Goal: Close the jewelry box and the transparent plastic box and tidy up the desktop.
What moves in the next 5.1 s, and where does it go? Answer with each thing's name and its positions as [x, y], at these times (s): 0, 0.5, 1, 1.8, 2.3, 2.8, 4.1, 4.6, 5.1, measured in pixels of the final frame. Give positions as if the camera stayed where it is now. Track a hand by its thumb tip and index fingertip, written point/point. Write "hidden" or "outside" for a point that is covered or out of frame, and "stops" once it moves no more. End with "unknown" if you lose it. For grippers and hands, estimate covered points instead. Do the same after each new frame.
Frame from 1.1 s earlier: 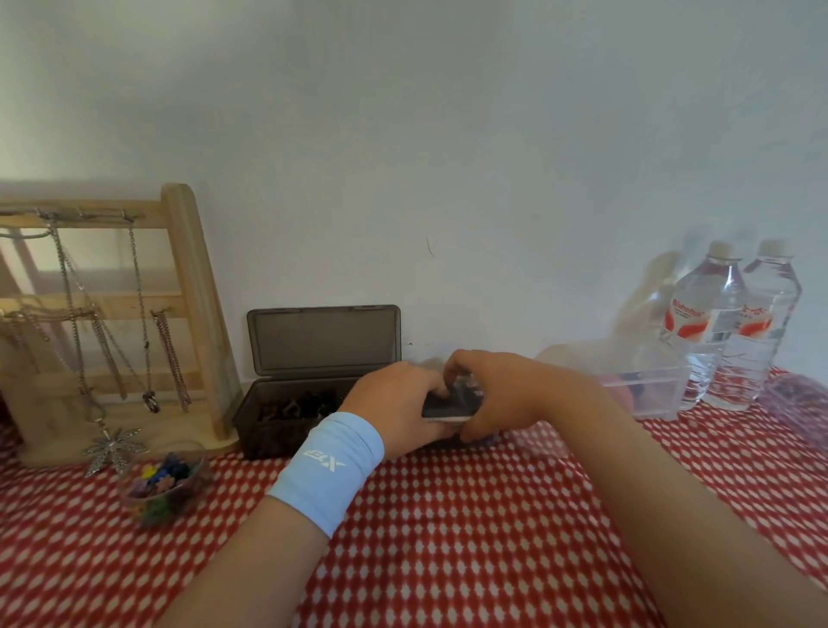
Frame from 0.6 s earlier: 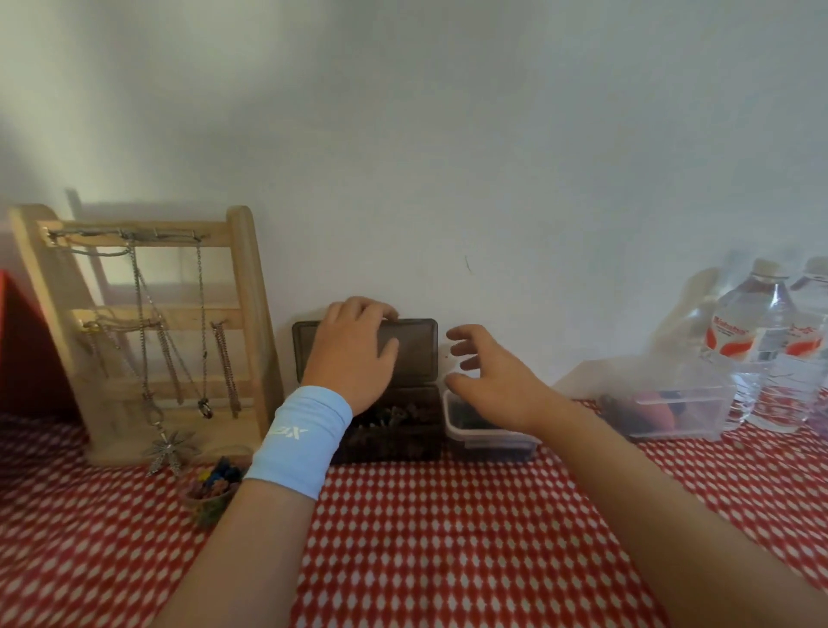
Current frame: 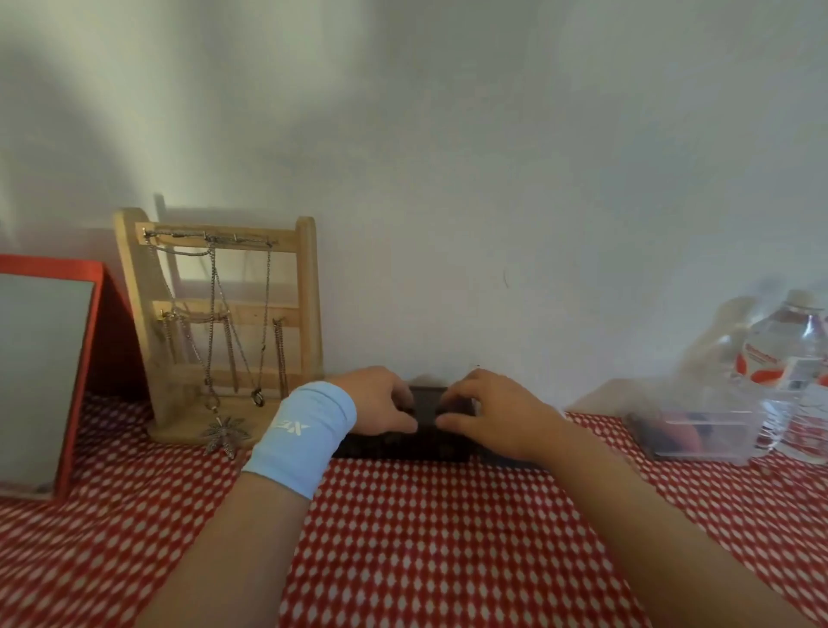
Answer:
dark translucent hinged jewelry box: [399, 430] [412, 422] [402, 411] [397, 415] stops
small clear box with white-rimmed lid: [507, 452] [496, 424] [501, 412] [517, 416] stops
small round clear cup of colorful clips: [263, 474] [263, 474] [263, 474] [304, 458] [507, 470] [539, 487] [543, 497] [540, 500] [529, 499]
round clear plastic lid: [608, 468] [608, 468] [608, 468] [608, 468] hidden hidden [544, 472] [546, 483] [539, 485]
left hand: [417, 422]/[410, 403] [415, 435]/[411, 395] [409, 430]/[417, 381] [330, 468]/[312, 419] [533, 503]/[528, 434] [536, 468]/[547, 435] [536, 472]/[532, 446] [542, 474]/[534, 437] [532, 480]/[525, 442]
right hand: [435, 419]/[436, 407] [476, 452]/[460, 386] [505, 428]/[488, 386] [342, 500]/[334, 447] [550, 454]/[528, 429] [582, 443]/[578, 433] [573, 468]/[545, 447] [553, 463]/[545, 467] [552, 467]/[540, 480]

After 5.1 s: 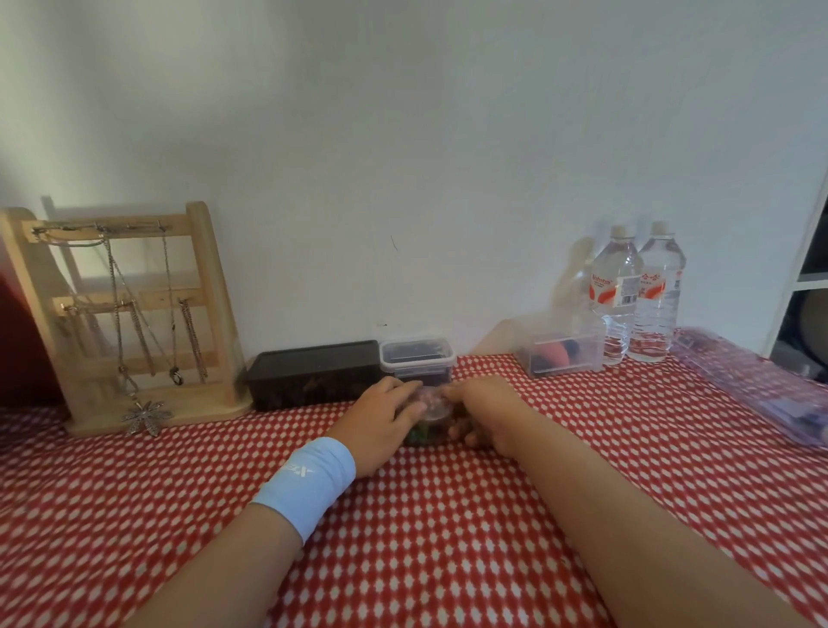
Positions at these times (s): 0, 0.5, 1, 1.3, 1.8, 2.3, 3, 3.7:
small round clear cup of colorful clips: [428, 420] [431, 420] [417, 406] [411, 392] [407, 385] [417, 411] [426, 421] [478, 351]
round clear plastic lid: [431, 403] [432, 404] [416, 389] [404, 378] [410, 375] [417, 400] [426, 405] [480, 337]
left hand: [423, 399]/[421, 375] [426, 399]/[423, 378] [419, 391]/[408, 359] [412, 379]/[409, 364] [399, 363]/[413, 358] [412, 374]/[427, 365] [408, 394]/[412, 375] [420, 365]/[422, 339]
right hand: [443, 389]/[436, 403] [440, 386]/[440, 400] [424, 421]/[412, 389] [412, 415]/[408, 369] [405, 409]/[403, 355] [411, 431]/[407, 375] [432, 392]/[420, 374] [466, 360]/[480, 327]

